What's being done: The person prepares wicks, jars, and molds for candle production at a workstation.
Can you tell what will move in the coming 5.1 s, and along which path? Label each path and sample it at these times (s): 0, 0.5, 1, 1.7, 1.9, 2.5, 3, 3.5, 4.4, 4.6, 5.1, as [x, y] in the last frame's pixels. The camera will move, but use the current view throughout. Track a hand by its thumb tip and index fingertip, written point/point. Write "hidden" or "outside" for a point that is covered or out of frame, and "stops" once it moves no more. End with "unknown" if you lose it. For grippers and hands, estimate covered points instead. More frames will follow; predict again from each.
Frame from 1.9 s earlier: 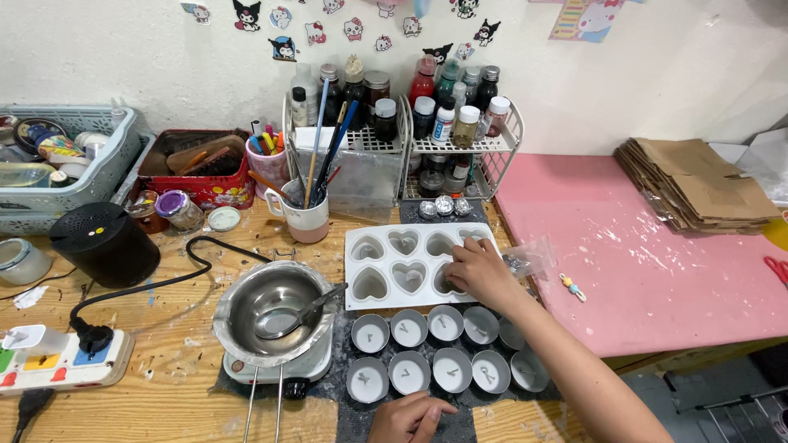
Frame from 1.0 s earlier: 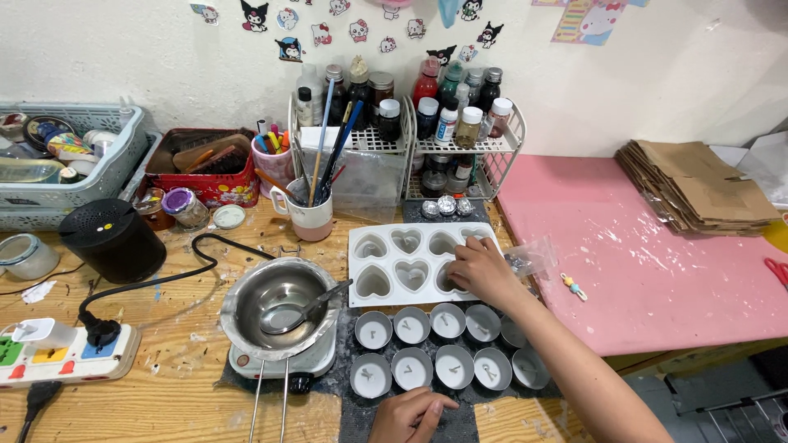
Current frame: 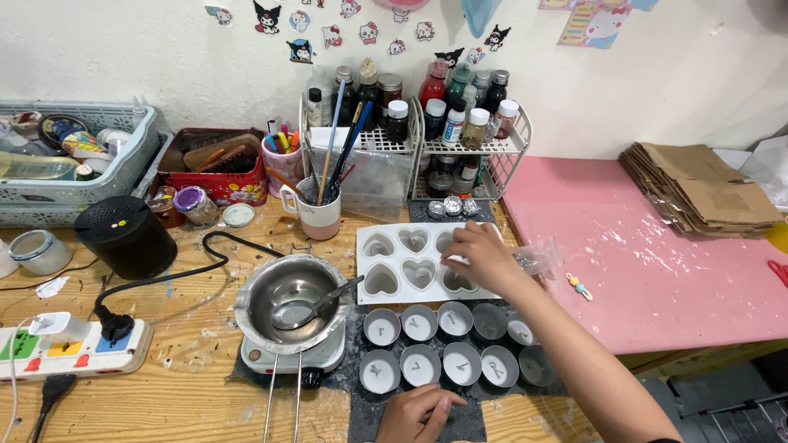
short candle wick with metal tab: [419, 273] [415, 273] [412, 273] [411, 274] [416, 268] [439, 372] [460, 366] [469, 362] [484, 262] [476, 241] [458, 235]
left hand: [447, 393]/[457, 403] [445, 395]/[456, 405] [445, 396]/[455, 404] [444, 395]/[455, 398] [439, 401]/[431, 360] [456, 381]/[430, 323] [451, 371]/[454, 358] [459, 367]/[461, 355] [439, 354]/[437, 335] [438, 353]/[438, 337] [434, 349]/[435, 339]
right hand: [445, 266]/[448, 260] [430, 276]/[435, 271] [412, 274]/[417, 270] [411, 274]/[415, 270] [415, 271]/[423, 268] [455, 383]/[446, 364] [472, 370]/[469, 360] [481, 368]/[478, 354] [493, 272]/[490, 263] [485, 246]/[482, 238] [466, 235]/[467, 231]

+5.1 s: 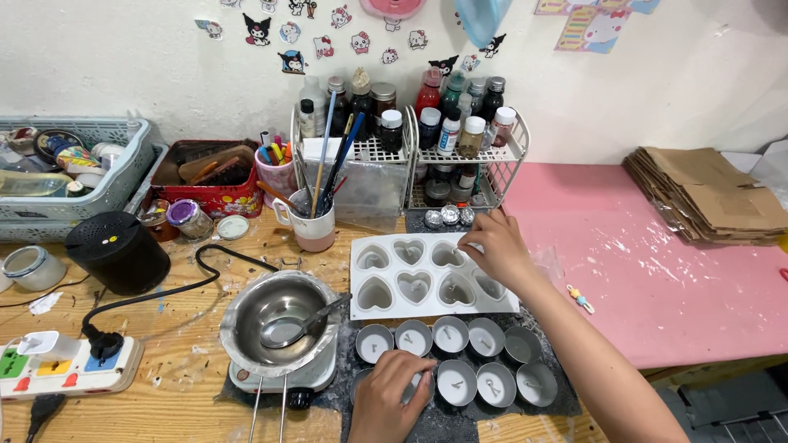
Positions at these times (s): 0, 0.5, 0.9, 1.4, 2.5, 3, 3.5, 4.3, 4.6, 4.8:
right hand: [463, 252]/[463, 248] [447, 253]/[449, 251] [447, 256]/[448, 253] [447, 255]/[450, 256] [448, 257]/[451, 254] [446, 257]/[450, 253] [447, 259]/[447, 252] [449, 261]/[449, 255] [451, 257]/[452, 252] [480, 242]/[481, 238]

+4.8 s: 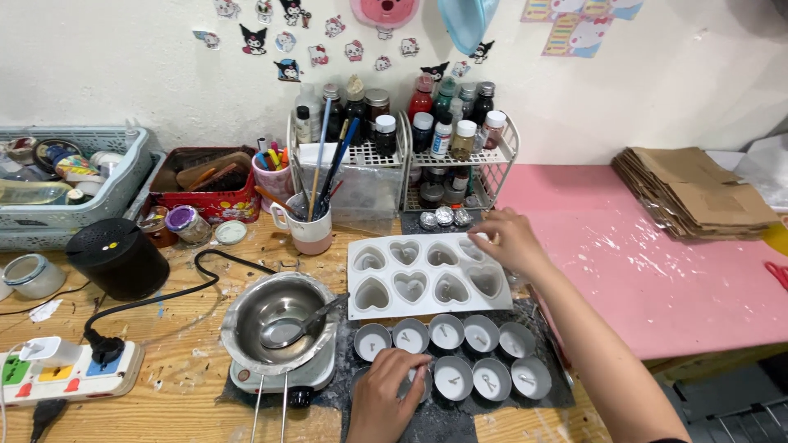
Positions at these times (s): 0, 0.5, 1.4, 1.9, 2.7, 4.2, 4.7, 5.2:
short candle wick with metal tab: hidden hidden [513, 348] [458, 366] [443, 358] [367, 291] stops
left hand: [423, 372]/[424, 359] [434, 369]/[434, 357] [473, 368]/[470, 347] [460, 376]/[458, 360] [440, 368]/[438, 350] [424, 354]/[398, 328] stops
right hand: [473, 239]/[474, 235] [543, 319]/[537, 308] [518, 353]/[520, 342] [474, 373]/[470, 357] [461, 367]/[456, 353] [380, 291]/[379, 290] stops

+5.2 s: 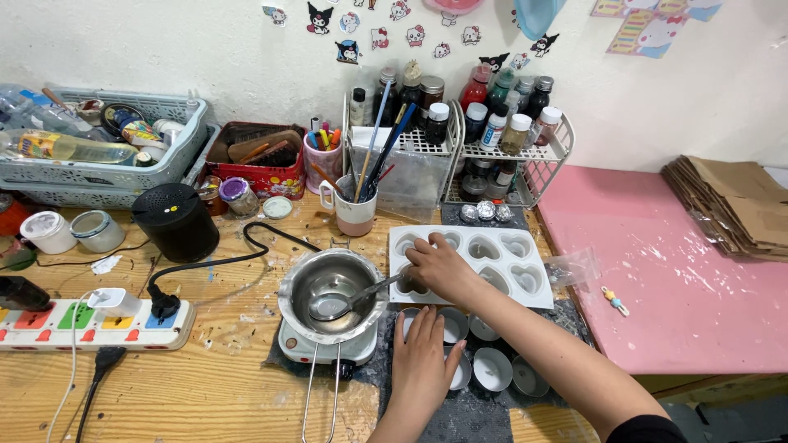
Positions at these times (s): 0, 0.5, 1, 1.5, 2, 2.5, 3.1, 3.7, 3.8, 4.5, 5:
small clear plastic zip bag: [571, 269] [571, 269] [571, 269] [571, 269] [571, 269] [571, 269] [593, 271] [485, 348] [485, 353] [482, 364] [481, 356]
left hand: [463, 344]/[437, 319] [463, 343]/[438, 318] [462, 342]/[441, 319] [460, 342]/[442, 318] [460, 343]/[443, 319] [459, 341]/[443, 316] [492, 352]/[486, 328] [482, 374]/[493, 352] [484, 377]/[490, 375] [493, 386]/[478, 387] [448, 370]/[438, 337]
right hand: [421, 277]/[419, 273] [420, 279]/[421, 276] [483, 237]/[479, 228] [487, 249]/[478, 245] [498, 250]/[490, 244] [590, 263]/[613, 259] [615, 282]/[608, 280] [497, 391]/[507, 365] [498, 388]/[508, 365] [510, 371]/[513, 358] [504, 379]/[504, 347]

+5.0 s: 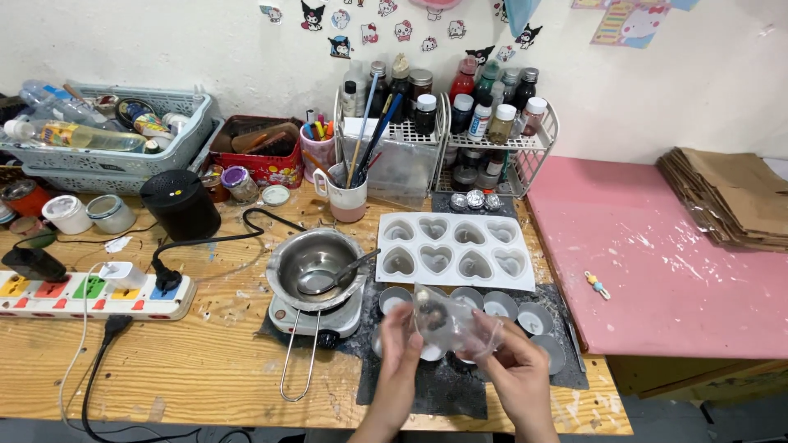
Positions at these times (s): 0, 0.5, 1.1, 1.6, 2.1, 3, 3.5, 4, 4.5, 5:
small clear plastic zip bag: [453, 325] [446, 357] [434, 374] [392, 385] [403, 419] [434, 410] [434, 409] [444, 368] [455, 372] [455, 388]
small black chunk: hidden hidden hidden [520, 335] [473, 321] hidden hidden [436, 331] stops
left hand: [414, 330]/[411, 305] [426, 363]/[425, 343] [410, 375]/[411, 358] [375, 379]/[377, 361] [398, 416]/[390, 397] [415, 413]/[414, 392] [416, 414]/[412, 394] [425, 379]/[422, 371] [439, 374]/[438, 365] [433, 390]/[431, 379]
right hand: [473, 345]/[474, 315] [450, 370]/[445, 348] [435, 389]/[434, 367] [526, 347]/[529, 330] [476, 330]/[477, 317] [443, 340]/[441, 338] [444, 337]/[442, 336] [484, 343]/[483, 338] [491, 383]/[475, 362] [467, 398]/[458, 383]

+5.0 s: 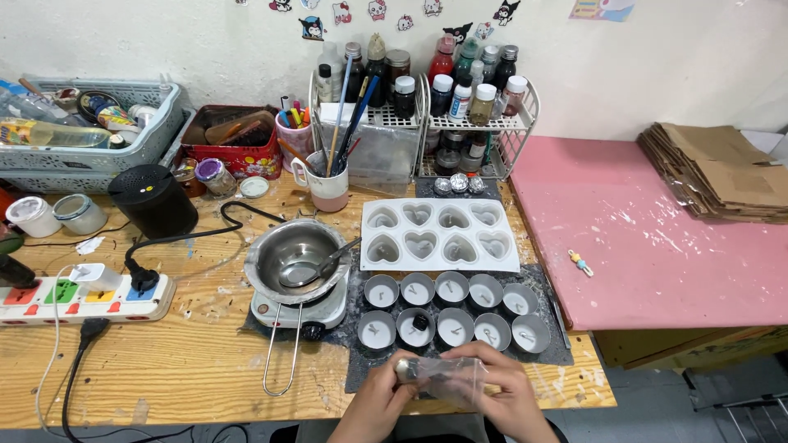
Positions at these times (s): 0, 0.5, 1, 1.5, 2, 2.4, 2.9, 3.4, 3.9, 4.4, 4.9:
small clear plastic zip bag: [443, 379] [458, 402] [462, 398] [463, 400] [465, 401] [465, 402] [466, 403] [466, 398] [466, 399] [466, 400] [452, 383]
small black chunk: hidden [508, 290] [474, 283] [449, 288] stops
left hand: [421, 382]/[419, 371] [444, 389]/[438, 384] [447, 383]/[442, 381] [450, 386]/[442, 382] [451, 387]/[442, 383] [451, 387]/[441, 385] [451, 388]/[442, 381] [449, 387]/[439, 385] [449, 387]/[442, 382] [450, 388]/[443, 380] [436, 372]/[434, 369]
right hand: [454, 388]/[445, 374] [521, 291]/[521, 285] [483, 284]/[483, 280] [455, 288]/[452, 281] [467, 303]/[462, 296] [461, 306]/[458, 297] [468, 291]/[456, 279] [461, 292]/[460, 287] [460, 294]/[457, 287] [456, 289]/[457, 287] [465, 288]/[464, 279]

